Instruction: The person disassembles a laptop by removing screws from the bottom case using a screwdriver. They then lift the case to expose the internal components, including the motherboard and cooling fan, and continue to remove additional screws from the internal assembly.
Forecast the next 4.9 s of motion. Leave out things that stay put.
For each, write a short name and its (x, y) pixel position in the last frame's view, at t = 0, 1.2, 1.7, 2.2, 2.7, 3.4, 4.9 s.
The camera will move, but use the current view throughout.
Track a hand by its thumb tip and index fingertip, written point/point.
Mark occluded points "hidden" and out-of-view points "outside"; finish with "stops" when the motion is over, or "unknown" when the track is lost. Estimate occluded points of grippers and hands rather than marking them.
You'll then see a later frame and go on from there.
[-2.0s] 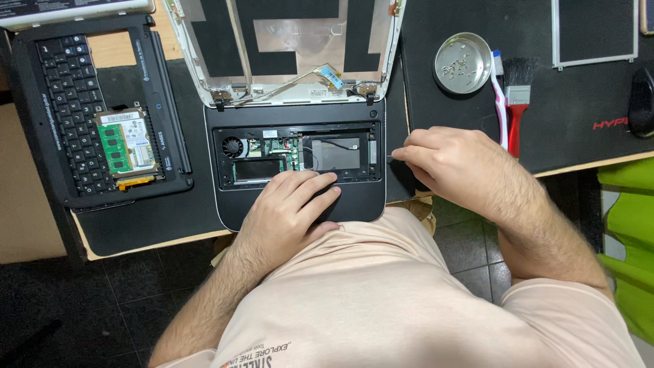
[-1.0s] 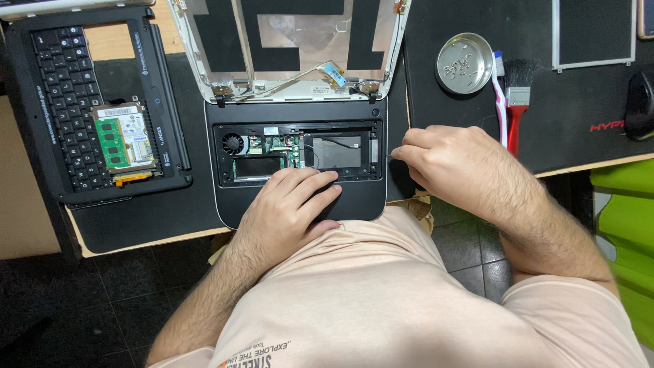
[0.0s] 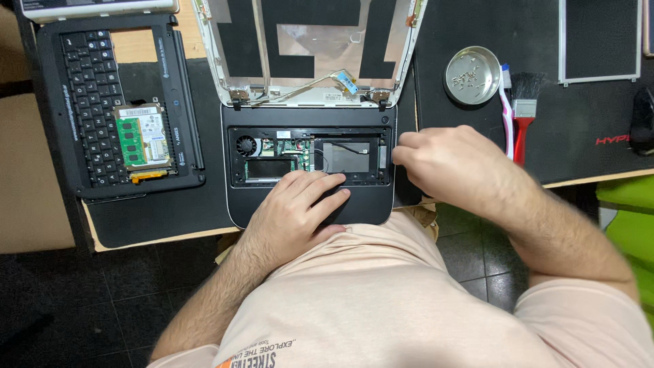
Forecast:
black laptop palm rest cover: (310, 166) (307, 139) (313, 137) stops
open white laptop chassis: (310, 114) (301, 92) (309, 91) stops
left hand: (348, 227)/(347, 191) (356, 195)/(351, 161) (361, 193)/(356, 156) (360, 194)/(356, 157) (361, 194)/(357, 160) (360, 193)/(358, 159) (377, 190)/(366, 157)
right hand: (413, 166)/(408, 166) (416, 166)/(403, 162) (413, 176)/(405, 176) (413, 177)/(407, 179) (415, 177)/(413, 182) (410, 177)/(407, 177) (418, 203)/(414, 191)

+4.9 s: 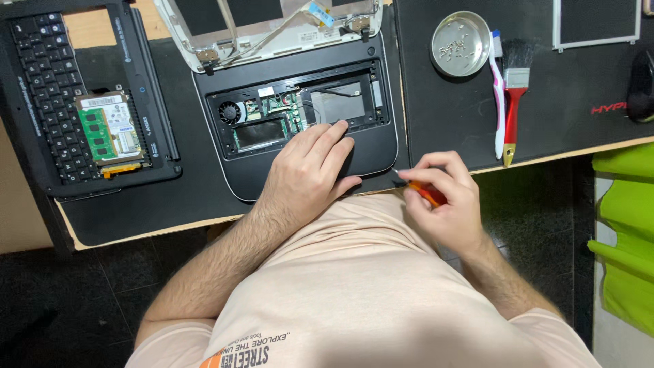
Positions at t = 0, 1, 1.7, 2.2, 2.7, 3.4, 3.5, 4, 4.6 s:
orange-handled screwdriver: (423, 190) (413, 190) (399, 195) (410, 198) (402, 191) (389, 211) (388, 210) (390, 205) (393, 206)
left hand: (364, 174)/(351, 140) (357, 174)/(347, 138) (358, 176)/(345, 144) (356, 176)/(344, 149) (357, 176)/(344, 152) (356, 175)/(345, 150) (357, 176)/(345, 149) (357, 176)/(345, 147) (354, 175)/(347, 141)
right hand: (408, 186)/(403, 173) (393, 185)/(418, 182) (370, 189)/(389, 191) (388, 195)/(405, 198) (378, 185)/(390, 186) (373, 207)/(367, 208) (374, 207)/(366, 205) (394, 233)/(368, 197) (383, 204)/(367, 201)

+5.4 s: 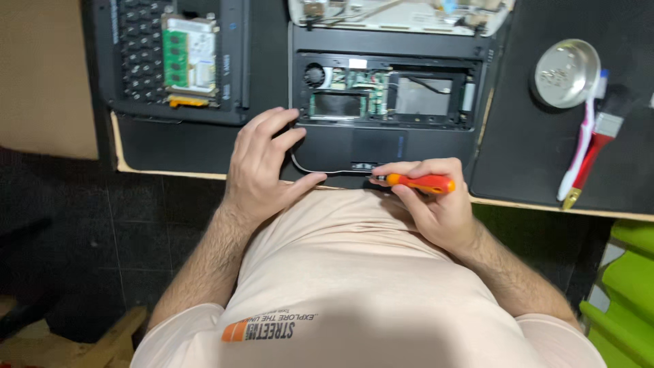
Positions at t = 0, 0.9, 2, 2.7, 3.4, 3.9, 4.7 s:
orange-handled screwdriver: (414, 182) (364, 182) (347, 199) (351, 209) (318, 78) (303, 73) (302, 91)
left hand: (330, 174)/(306, 129) (328, 171)/(295, 118) (325, 172)/(293, 114) (324, 170)/(292, 114) (316, 168)/(282, 120) (315, 168)/(284, 121) (310, 167)/(283, 121)
right hand: (392, 184)/(412, 174) (348, 186)/(363, 171) (345, 215)/(365, 212) (347, 215)/(368, 215) (302, 95)/(313, 77) (291, 96)/(297, 74) (290, 110)/(294, 86)

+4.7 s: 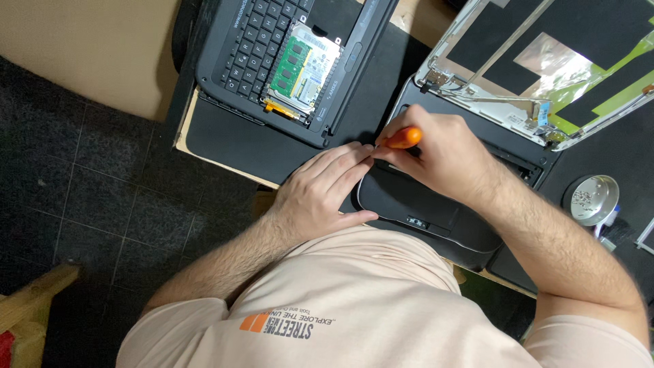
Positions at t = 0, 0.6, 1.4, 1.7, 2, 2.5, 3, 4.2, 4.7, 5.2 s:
orange-handled screwdriver: (400, 140) (400, 80) (440, 79) (440, 80) (436, 79) (410, 70) (443, 95) (553, 221) stops
left hand: (381, 210)/(373, 161) (385, 218)/(371, 158) (384, 220)/(372, 158) (384, 220)/(372, 158) (384, 219)/(372, 157) (384, 220)/(372, 158) (382, 224)/(371, 162) (380, 221)/(370, 160) (385, 222)/(372, 162) (377, 198)/(375, 170)
right hand: (378, 151)/(395, 134) (376, 108)/(393, 91) (416, 91)/(431, 78) (418, 91)/(432, 79) (413, 92)/(424, 79) (393, 96)/(420, 80) (421, 119)/(442, 105) (450, 240)/(474, 197) (455, 246)/(477, 201) (458, 249)/(479, 206)

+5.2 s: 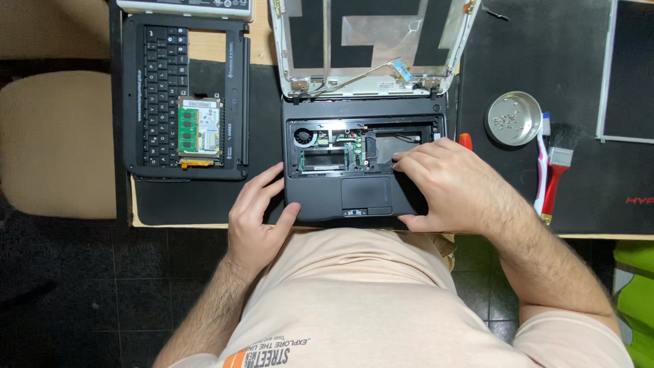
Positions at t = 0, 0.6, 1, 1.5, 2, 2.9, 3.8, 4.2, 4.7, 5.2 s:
black laptop palm rest cover: (365, 158) (367, 162) (372, 164) (376, 166) (349, 165) (349, 166) (147, 127) (5, 162) (104, 149) (120, 134)
left hand: (297, 200)/(288, 178) (292, 200)/(287, 184) (298, 201)/(292, 186) (293, 204)/(290, 192) (279, 217)/(279, 208) (274, 215)/(277, 207) (130, 231)/(135, 230) (54, 232)/(57, 244) (142, 189)/(143, 208) (76, 215)/(99, 236)
right hand: (406, 217)/(403, 171) (406, 220)/(402, 174) (411, 221)/(408, 176) (412, 224)/(404, 178) (382, 227)/(371, 181) outside/(446, 358) (288, 258)/(320, 278) (235, 218)/(274, 235) (215, 226)/(250, 234) (227, 209)/(267, 221)

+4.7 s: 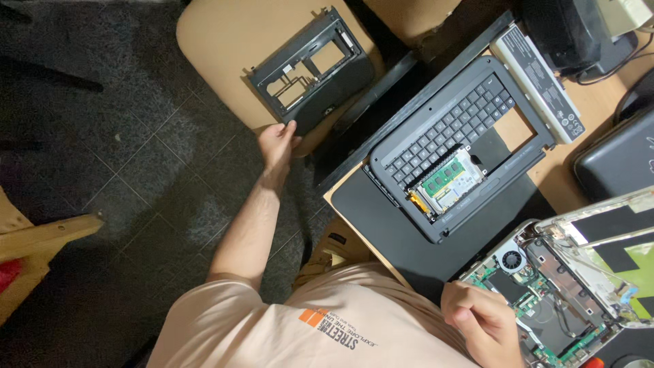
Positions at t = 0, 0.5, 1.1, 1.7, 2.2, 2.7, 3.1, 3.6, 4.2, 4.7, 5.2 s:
orange-handled screwdriver: (587, 363) (587, 363) (549, 289) (514, 310) (524, 351) outside outside outside outside outside outside
black laptop palm rest cover: (312, 74) (330, 75) stops
left hand: (294, 121)/(282, 137) (264, 119)/(261, 149) (444, 208)/(455, 207) (449, 185)/(457, 199) (497, 208)/(508, 222) (516, 278)/(529, 296) (531, 292)/(539, 290) (544, 316)/(549, 284) (537, 314)/(550, 295) (511, 317)/(525, 306) outside/(529, 364)
right hand: (459, 310)/(453, 323) (488, 313)/(478, 329) (591, 310)/(598, 309) (553, 328)/(582, 308) (553, 330)/(567, 353) (590, 363)/outside (589, 363)/outside (590, 364)/outside outside outside outside

